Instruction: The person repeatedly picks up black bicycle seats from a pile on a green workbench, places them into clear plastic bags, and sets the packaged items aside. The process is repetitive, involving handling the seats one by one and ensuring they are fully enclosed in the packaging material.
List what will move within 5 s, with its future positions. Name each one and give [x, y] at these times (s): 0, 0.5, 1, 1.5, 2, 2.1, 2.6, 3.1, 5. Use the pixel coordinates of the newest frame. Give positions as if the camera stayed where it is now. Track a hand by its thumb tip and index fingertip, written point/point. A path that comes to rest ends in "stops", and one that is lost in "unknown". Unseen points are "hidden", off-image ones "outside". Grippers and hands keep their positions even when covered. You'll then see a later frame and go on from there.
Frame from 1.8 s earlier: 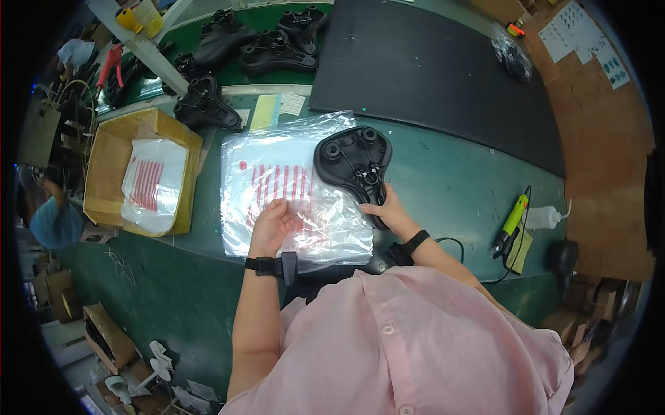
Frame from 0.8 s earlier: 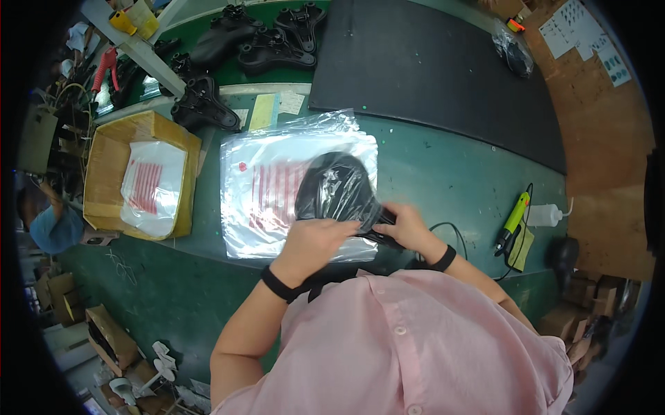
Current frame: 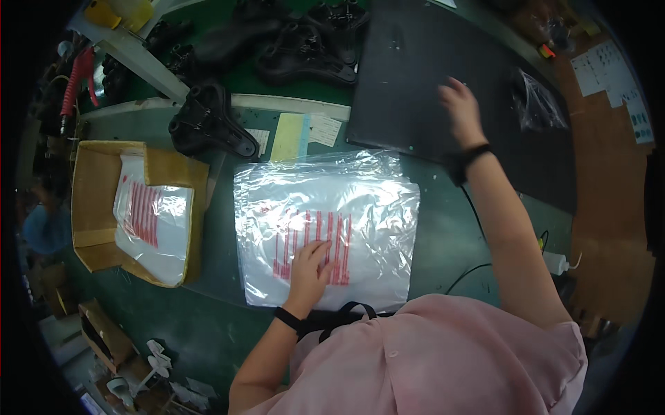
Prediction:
black bicycle seat: [303, 58] [300, 64] [479, 224] [465, 263] [453, 255] [411, 251] [357, 288] [375, 279] hidden
black bicycle seat: [239, 36] [239, 36] [239, 36] [239, 36] [239, 36] [239, 36] [239, 36] [239, 36] [395, 96]
clear plastic bag with red print: [325, 239] [325, 239] [325, 239] [324, 238] [325, 248] [323, 244] [330, 265] [372, 272] hidden
left hand: [330, 264]/[329, 245] [324, 261]/[331, 251] [394, 253]/[388, 226] [374, 241]/[369, 235] [357, 248]/[356, 246] [358, 245]/[356, 240] [306, 253]/[309, 251] [382, 322]/[384, 318] [327, 232]/[325, 219]
right hand: [441, 87]/[447, 79] [327, 94]/[344, 72] [486, 245]/[442, 257] [448, 293]/[473, 267] [436, 286]/[449, 255] [412, 287]/[425, 252] [402, 280]/[392, 264] [397, 301]/[386, 284] [416, 135]/[409, 109]

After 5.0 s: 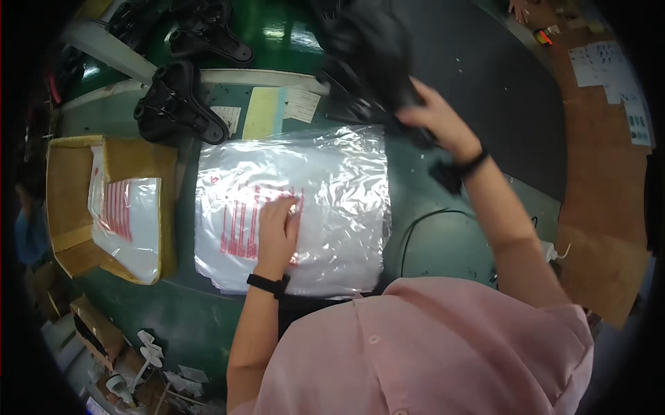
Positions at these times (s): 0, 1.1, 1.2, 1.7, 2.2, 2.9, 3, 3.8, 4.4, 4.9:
black bicycle seat: [374, 64] [342, 222] [340, 206] [327, 221] [327, 237] [343, 197] [342, 194] [529, 21] stops
black bicycle seat: [208, 34] [208, 34] [208, 34] [208, 34] [208, 34] [208, 34] [208, 34] [253, 13] [498, 252] [465, 260]
clear plastic bag with red print: [291, 216] [282, 227] [282, 238] [281, 240] [280, 233] [358, 198] [360, 196] [529, 21] stops
left hand: [302, 217]/[299, 203] [309, 228]/[311, 224] [247, 234]/[252, 234] [313, 254]/[311, 255] [270, 247]/[276, 240] [436, 330]/[466, 317] [441, 327]/[470, 310] [299, 243]/[293, 212] [360, 226]/[356, 201] [350, 235]/[329, 214]
right hand: [399, 110]/[391, 82] [344, 245]/[343, 211] [336, 232]/[341, 200] [344, 260]/[339, 223] [370, 269]/[373, 243] [359, 259]/[363, 234] [364, 253]/[369, 227] [293, 59]/[309, 43] [469, 245]/[429, 231] [426, 262]/[451, 235]

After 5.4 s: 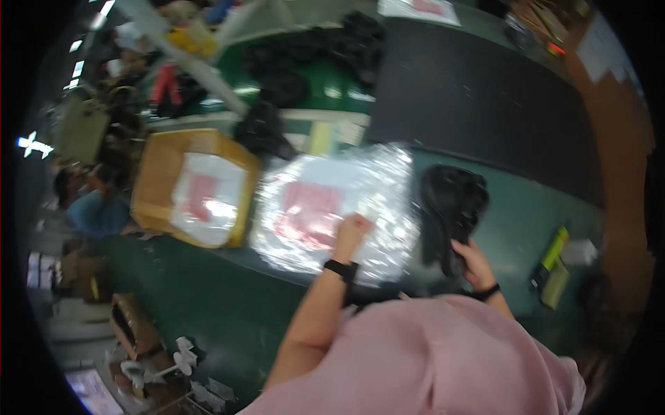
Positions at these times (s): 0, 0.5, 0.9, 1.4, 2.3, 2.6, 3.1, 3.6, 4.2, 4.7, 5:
black bicycle seat: [453, 207] [393, 183] [421, 188] [406, 193] [382, 219] [400, 197] [522, 91] [524, 61] stops
black bicycle seat: [262, 132] [262, 132] [262, 132] [262, 132] [262, 132] [262, 132] [262, 132] [260, 125] [444, 182] [477, 236] [470, 232]
clear plastic bag with red print: [332, 215] [321, 219] [328, 220] [328, 218] [340, 211] [401, 196] [521, 89] [524, 61] stops
left hand: [370, 224]/[371, 226] [370, 223]/[369, 227] [361, 220]/[363, 222] [389, 234]/[387, 235] [376, 227]/[383, 223] [418, 278]/[423, 273] [357, 242]/[353, 215] [343, 247]/[337, 218] [418, 225]/[400, 173] [409, 203]/[396, 182] [386, 226]/[378, 210]
right hand: [453, 243]/[449, 234] [393, 216]/[394, 207] [422, 226]/[420, 214] [408, 237]/[411, 217] [419, 249]/[416, 224] [412, 231]/[415, 218] [463, 96]/[460, 92] [283, 145]/[288, 134] [481, 232]/[426, 229] [478, 279]/[471, 261] [467, 272]/[490, 247]

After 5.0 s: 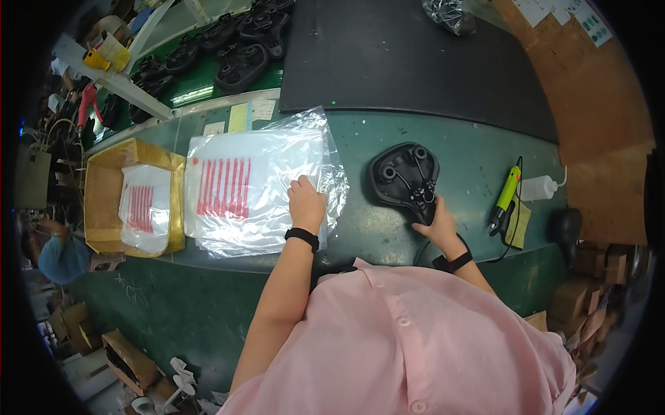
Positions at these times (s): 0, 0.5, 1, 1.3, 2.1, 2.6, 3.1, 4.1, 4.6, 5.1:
black bicycle seat: [405, 182] [397, 182] [313, 163] [290, 154] [273, 183] [415, 87] [471, 28] stops
black bicycle seat: [242, 66] [242, 66] [242, 66] [242, 66] [242, 66] [242, 66] [237, 66] [262, 170] [340, 188] [413, 183]
clear plastic bag with red print: [264, 189] [262, 190] [257, 195] [252, 195] [263, 186] [417, 93] [474, 32] stops
clear plastic bag with red print: hidden hidden hidden hidden hidden [244, 181] [244, 181] [244, 181] [244, 181] [261, 190]
left hand: [317, 193]/[305, 180] [297, 194]/[291, 190] [276, 186]/[279, 193] [231, 194]/[231, 199] [289, 220]/[297, 207] [314, 214]/[317, 195] [280, 206]/[283, 200] [231, 157]/[254, 152] [346, 191]/[314, 107] [317, 194]/[300, 178]
right hand: [414, 224]/[434, 194] [399, 209]/[394, 206] [326, 204]/[317, 184] [285, 181]/[288, 168] [296, 209]/[291, 182] [397, 74]/[389, 76] [265, 74]/[268, 79] [344, 188]/[308, 126] [394, 195]/[349, 221] [423, 217]/[451, 175]

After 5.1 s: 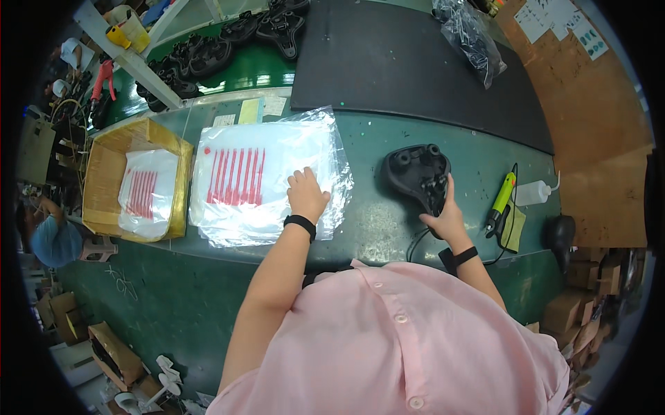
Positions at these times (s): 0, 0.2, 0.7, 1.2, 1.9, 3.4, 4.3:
black bicycle seat: [418, 178] [415, 183] [359, 150] [303, 140] [312, 139] [399, 82] [453, 68]
clear plastic bag with red print: [268, 182] [270, 179] [267, 179] [258, 185] [262, 187] [402, 88] [453, 70]
left hand: [322, 189]/[307, 173] [305, 182]/[300, 184] [289, 181]/[288, 186] [218, 192]/[216, 195] [266, 184]/[267, 188] [309, 186]/[309, 158] [286, 207]/[280, 170]
right hand: [424, 216]/[452, 176] [411, 221]/[438, 192] [371, 197]/[365, 184] [311, 172]/[316, 159] [318, 170]/[323, 160] [409, 96]/[410, 98] [311, 166]/[318, 147]

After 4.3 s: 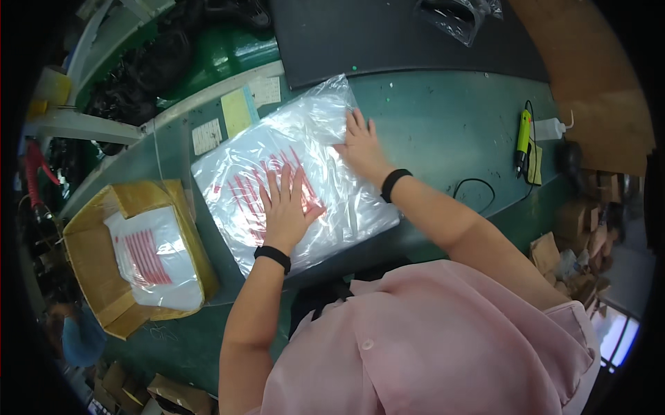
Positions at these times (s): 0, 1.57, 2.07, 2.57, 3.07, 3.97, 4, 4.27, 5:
black bicycle seat: outside outside outside outside [476, 97] [352, 112] [345, 110] [372, 86] [353, 119]
clear plastic bag with red print: [294, 182] [295, 173] [291, 179] [292, 177] [292, 178] [295, 194] [294, 193] [311, 188] [336, 111]
left hand: [321, 208]/[299, 170] [312, 189]/[288, 160] [355, 154]/[343, 157] [360, 155]/[352, 157] [352, 143]/[332, 141] [349, 163]/[346, 158] [339, 167]/[337, 162] [274, 193]/[281, 188] [382, 182]/[380, 167]
right hand: [333, 153]/[334, 129] [422, 112]/[417, 98] [258, 30]/[271, 11] outside/[282, 12] [474, 150]/[455, 119] [364, 158]/[350, 141] [361, 155]/[351, 135] [381, 134]/[377, 107] [380, 165]/[371, 146]

